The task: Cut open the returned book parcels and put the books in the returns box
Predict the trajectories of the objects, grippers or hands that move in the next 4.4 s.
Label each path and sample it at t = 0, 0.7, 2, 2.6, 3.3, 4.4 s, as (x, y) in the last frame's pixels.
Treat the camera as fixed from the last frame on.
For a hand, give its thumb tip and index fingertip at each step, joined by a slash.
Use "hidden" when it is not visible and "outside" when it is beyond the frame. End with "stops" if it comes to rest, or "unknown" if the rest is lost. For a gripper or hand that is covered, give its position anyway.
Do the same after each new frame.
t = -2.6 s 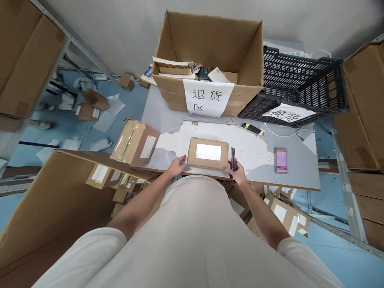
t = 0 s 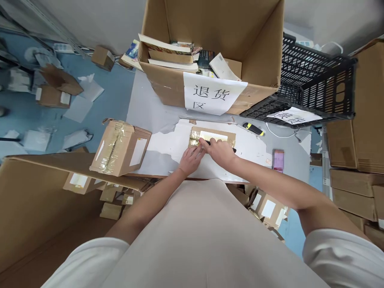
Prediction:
small taped cardboard parcel: (213, 139) (217, 145) (221, 147) (220, 144) (220, 143) (206, 147)
red and black utility knife: (215, 146) (254, 159) (249, 168) (249, 163) (249, 176) (229, 179)
left hand: (198, 159)/(205, 151) (200, 160)/(208, 152) (211, 160)/(215, 134) (213, 158)/(214, 130) (215, 154)/(212, 128) (211, 138)/(204, 121)
right hand: (213, 149)/(202, 140) (262, 163)/(244, 153) (246, 167)/(247, 157) (246, 164)/(245, 153) (247, 177)/(246, 165) (222, 171)/(223, 170)

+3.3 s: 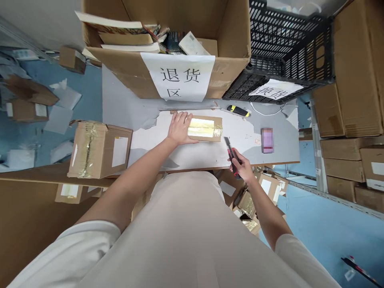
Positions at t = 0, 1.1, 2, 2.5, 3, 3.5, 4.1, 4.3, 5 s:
small taped cardboard parcel: (203, 128) (189, 134) (196, 142) (196, 140) (196, 140) (191, 140) stops
red and black utility knife: (232, 157) (209, 158) (224, 152) (228, 150) (239, 158) (223, 152) (222, 165) stops
left hand: (199, 140)/(192, 114) (191, 125)/(182, 107) (187, 158)/(187, 129) (191, 156)/(186, 128) (190, 156)/(188, 129) (185, 166)/(190, 152) (185, 166)/(187, 151) (181, 161)/(177, 136) (164, 153)/(174, 136)
right hand: (233, 158)/(233, 148) (207, 156)/(209, 155) (223, 155)/(225, 140) (224, 152)/(222, 139) (235, 160)/(237, 148) (218, 146)/(224, 134) (208, 121)/(212, 113) (205, 142)/(204, 131) (205, 150)/(202, 149)

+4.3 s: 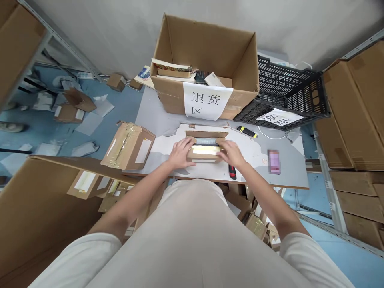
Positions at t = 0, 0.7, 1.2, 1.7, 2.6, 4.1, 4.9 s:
blue children's book: (206, 142) (206, 142) (206, 142) (206, 142) (200, 147) (210, 146) (203, 146)
white foam wrapping: (206, 142) (206, 142) (206, 142) (206, 142) (200, 147) (211, 142) (204, 142)
left hand: (196, 166)/(195, 143) (182, 157)/(193, 143) (204, 156)/(203, 156) (195, 161)/(192, 139) (190, 167)/(188, 136) (192, 135)/(195, 135) (175, 136)/(178, 146)
right hand: (218, 151)/(218, 142) (218, 158)/(215, 157) (212, 157)/(210, 157) (221, 158)/(222, 150) (216, 146)/(213, 145) (226, 152)/(219, 140) (221, 153)/(219, 142)

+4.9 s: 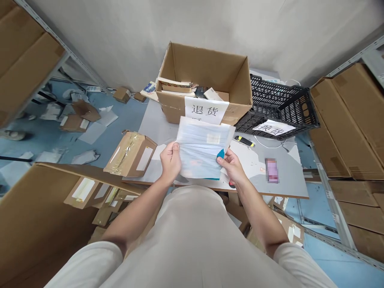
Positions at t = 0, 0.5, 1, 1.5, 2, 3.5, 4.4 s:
blue children's book: (202, 150) (234, 139) (219, 137) (195, 143) (130, 133) (222, 139) (239, 154)
white foam wrapping: (203, 148) (233, 165) (223, 163) (223, 139) (200, 117) (169, 148) (169, 148)
torn piece of white foam wrapping: hidden (146, 136) (164, 133) stops
left hand: (177, 143)/(179, 153) (131, 136)/(138, 142) (181, 145)/(171, 131) (177, 145)/(180, 142) (115, 147)/(124, 144) (193, 146)/(194, 132) (211, 164)/(218, 163)
right hand: (218, 159)/(217, 150) (242, 149)/(243, 147) (229, 146)/(230, 143) (224, 134)/(220, 136) (186, 125)/(186, 127) (238, 144)/(235, 133) unknown

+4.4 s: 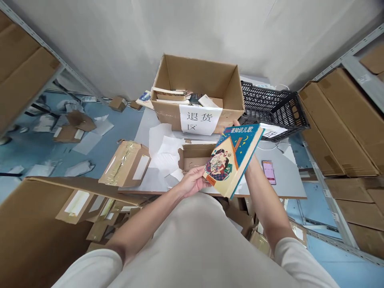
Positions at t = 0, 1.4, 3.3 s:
blue children's book: (233, 159) (213, 153) (213, 106)
left hand: (207, 170)/(213, 169) (223, 176)/(231, 175) (173, 175)/(168, 160)

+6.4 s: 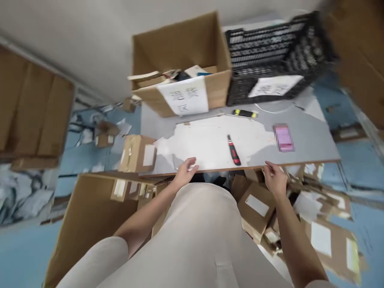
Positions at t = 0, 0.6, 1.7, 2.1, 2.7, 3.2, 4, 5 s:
cardboard parcel with yellowish tape: (137, 154) (132, 156) (202, 144) (204, 145) (200, 143) (200, 144) (201, 140) (202, 143)
left hand: (198, 167)/(195, 160) (130, 167)/(128, 168) (192, 162)/(184, 148) (191, 158)/(189, 151) (183, 148)/(186, 148) (187, 159)/(186, 153) (180, 145)/(184, 146) (182, 144)/(186, 145)
right hand: (264, 166)/(263, 162) (136, 140)/(137, 135) (218, 155)/(223, 144) (218, 155)/(220, 148) (216, 144)/(216, 146) (216, 157)/(217, 147) (220, 135)/(218, 140) (219, 138)/(218, 143)

